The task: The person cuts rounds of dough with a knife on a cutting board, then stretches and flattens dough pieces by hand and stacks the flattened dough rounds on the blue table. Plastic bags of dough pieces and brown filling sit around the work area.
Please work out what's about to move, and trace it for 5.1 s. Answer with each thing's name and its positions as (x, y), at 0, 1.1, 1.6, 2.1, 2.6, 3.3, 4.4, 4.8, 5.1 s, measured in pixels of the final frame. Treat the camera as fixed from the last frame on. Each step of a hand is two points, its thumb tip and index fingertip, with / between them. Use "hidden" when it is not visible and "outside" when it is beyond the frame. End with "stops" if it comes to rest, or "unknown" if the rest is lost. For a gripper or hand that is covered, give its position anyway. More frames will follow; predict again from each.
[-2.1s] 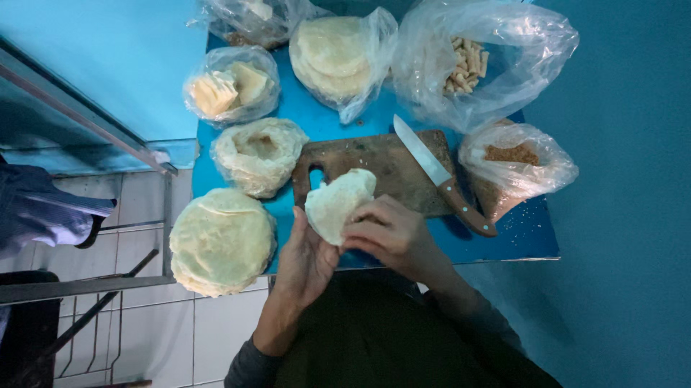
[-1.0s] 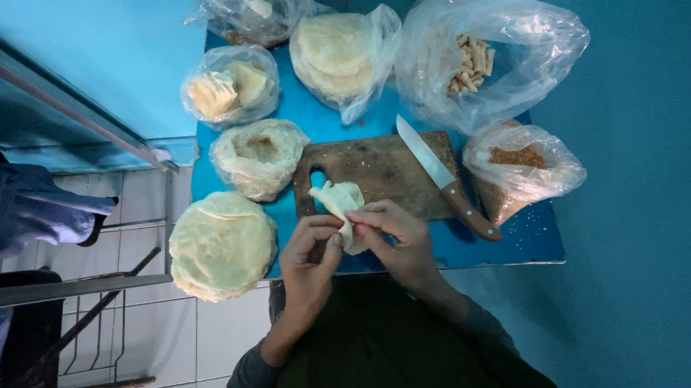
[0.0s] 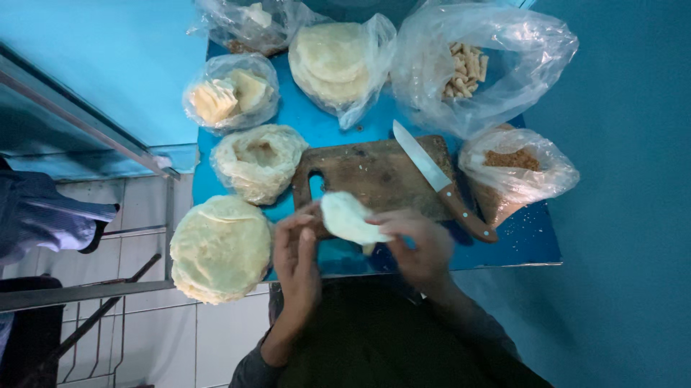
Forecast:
thin round dough sheet: (350, 219) (340, 224) (330, 209) (347, 214) (353, 232) (354, 212) (355, 215) (362, 222) (367, 223)
thin torn dough sheet: (350, 219) (336, 225) (330, 212) (347, 216) (353, 234) (353, 213) (353, 218) (361, 223) (364, 225)
left hand: (308, 231)/(307, 215) (288, 211)/(300, 206) (301, 209)/(316, 202) (322, 226)/(311, 184) (347, 239)/(345, 230) (355, 240)/(348, 229) (345, 238)/(339, 229) (345, 242)/(343, 237) (348, 243)/(341, 223)
right hand: (382, 232)/(384, 223) (379, 186)/(373, 180) (381, 195)/(397, 177) (356, 240)/(356, 229) (370, 242)/(363, 230) (366, 239)/(362, 231) (365, 235)/(363, 228) (374, 227)/(371, 213) (375, 223)/(377, 212)

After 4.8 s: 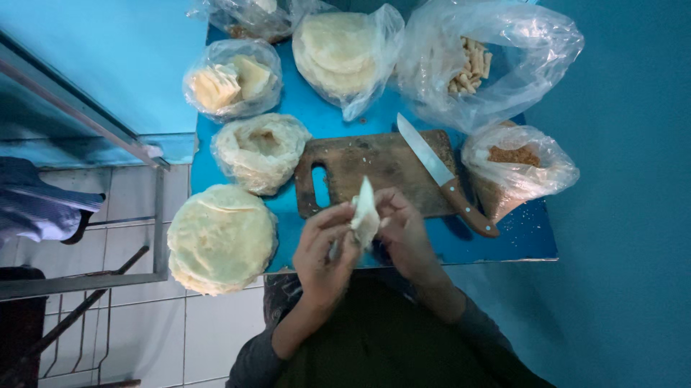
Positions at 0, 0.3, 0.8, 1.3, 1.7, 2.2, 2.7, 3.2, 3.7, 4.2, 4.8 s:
thin round dough sheet: (366, 214) (370, 216) (366, 211) (366, 217) (354, 204) (375, 212) (381, 205) (396, 213) (490, 179) (376, 120) (355, 181)
thin torn dough sheet: (365, 216) (367, 218) (360, 215) (362, 221) (352, 206) (362, 216) (361, 209) (325, 236) (162, 298) (181, 300) (216, 289)
left hand: (348, 234)/(347, 229) (352, 235)/(346, 214) (331, 220)/(340, 211) (342, 217)/(347, 206) (352, 222)/(347, 214) (351, 221)/(345, 219) (329, 211)/(319, 182) (281, 235)/(262, 219) (131, 308)/(99, 301) (149, 315)/(132, 315) (194, 303)/(178, 298)
right hand: (378, 220)/(374, 206) (377, 216)/(379, 206) (394, 206)/(392, 201) (381, 223)/(383, 213) (362, 241)/(369, 200) (390, 204)/(389, 190) (402, 196)/(389, 182) (450, 190)/(431, 181) (540, 146)/(535, 136) (398, 160)/(390, 145) (374, 222)/(357, 203)

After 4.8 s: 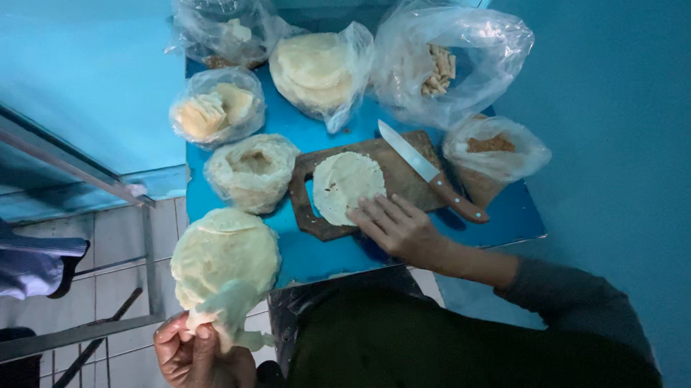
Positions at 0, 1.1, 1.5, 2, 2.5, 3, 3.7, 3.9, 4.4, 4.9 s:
thin round dough sheet: (349, 188) (421, 182) stops
thin torn dough sheet: (227, 313) (366, 196) (353, 192) (352, 195) (351, 191) stops
left hand: (207, 329)/(189, 327) (319, 191)/(316, 175) (316, 192)/(318, 163) (318, 201)/(318, 167) (339, 229)/(342, 214) (332, 221)/(331, 209) (336, 216)/(333, 209) (335, 213)/(333, 200) (336, 235)/(338, 217) (342, 239)/(343, 219)
right hand: (371, 224)/(353, 208) (395, 176)/(390, 149) (359, 163)/(364, 160) (356, 158)/(360, 151) (360, 169)/(364, 147) (371, 208)/(372, 204) (368, 227)/(368, 209) (366, 208)/(368, 203) (376, 190)/(376, 182) (348, 169)/(354, 158)

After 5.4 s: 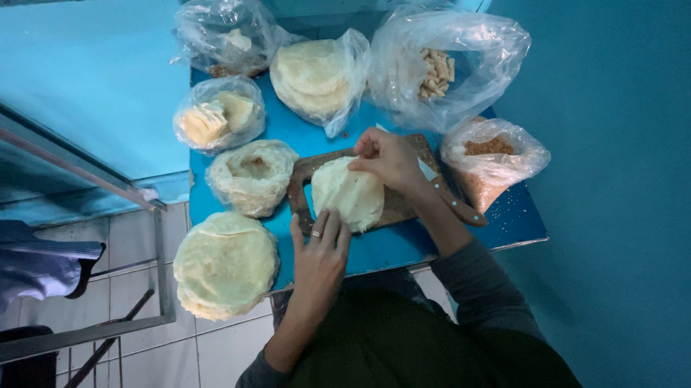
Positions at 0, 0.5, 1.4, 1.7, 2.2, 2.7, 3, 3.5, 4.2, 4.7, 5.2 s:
thin torn dough sheet: (348, 194) (346, 194) (353, 196) (360, 201) (365, 213) (376, 227) (368, 237) (357, 233) (365, 202) (360, 203) (368, 213)
left hand: (339, 244)/(342, 224) (339, 238)/(338, 218) (352, 236)/(348, 224) (339, 198)/(337, 186) (355, 202)/(359, 192) (359, 234)/(356, 234) (354, 230)/(352, 234) (342, 229)/(340, 211) (345, 195)/(343, 181) (353, 189)/(338, 171) (336, 199)/(328, 183)
right hand: (350, 167)/(360, 152) (372, 194)/(371, 185) (389, 240)/(378, 221) (386, 182)/(390, 168) (376, 200)/(381, 190) (408, 216)/(414, 206) (404, 240)/(399, 212) (400, 238)/(409, 237) (385, 184)/(389, 174) (373, 181)/(373, 169) (393, 186)/(401, 175)

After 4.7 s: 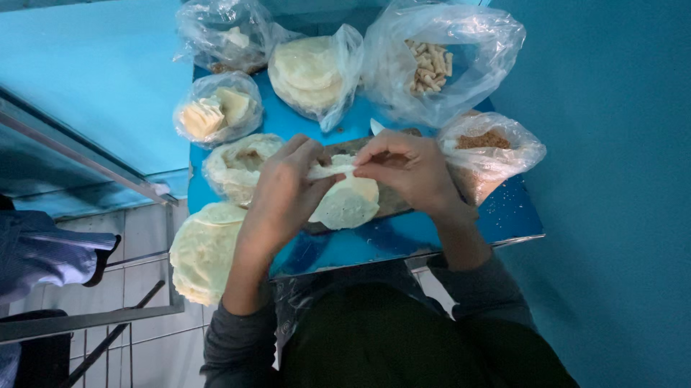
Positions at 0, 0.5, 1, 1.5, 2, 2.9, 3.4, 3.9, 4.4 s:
thin torn dough sheet: (344, 194) (355, 205) (347, 196) (350, 195) (351, 198) (351, 196) (346, 190) stops
left hand: (337, 180)/(322, 162) (324, 191)/(317, 175) (315, 177)/(326, 151) (314, 182)/(335, 140) (317, 183)/(341, 142) (319, 176)/(334, 137) (340, 233)/(345, 209) (324, 231)/(326, 213) (335, 227)/(327, 217)
right hand: (359, 173)/(358, 161) (379, 178)/(387, 168) (361, 171)/(359, 165) (369, 181)/(363, 166) (343, 165)/(346, 150) (344, 163)/(356, 158) (357, 167)/(361, 151) (375, 210)/(374, 202) (381, 215)/(379, 211)

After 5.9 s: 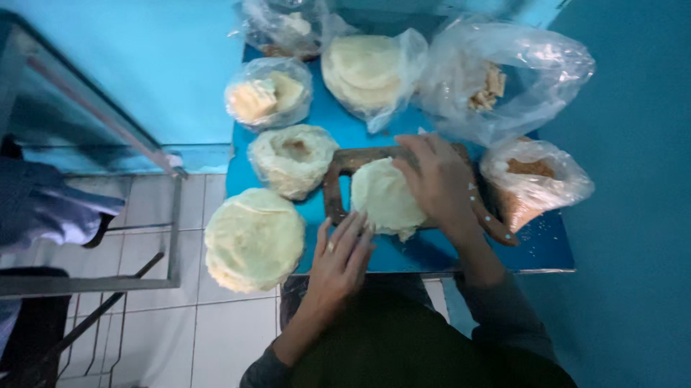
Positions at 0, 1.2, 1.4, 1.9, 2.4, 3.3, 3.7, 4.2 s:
thin round dough sheet: (254, 239) (255, 226) (255, 193) (348, 145) (365, 206) (299, 231) (323, 251) (293, 240)
left hand: (369, 251)/(367, 227) (266, 276)/(259, 282) (264, 276)/(258, 281) (276, 314)/(251, 256) (309, 226)/(352, 202) (287, 245)/(276, 231) (315, 269)/(310, 261) (222, 260)/(212, 254)
right hand: (392, 168)/(395, 147) (274, 208)/(275, 207) (285, 170)/(279, 170) (380, 195)/(376, 193) (370, 259)/(371, 243) (320, 238)/(314, 230) (337, 243)/(327, 216) (371, 206)/(366, 192)

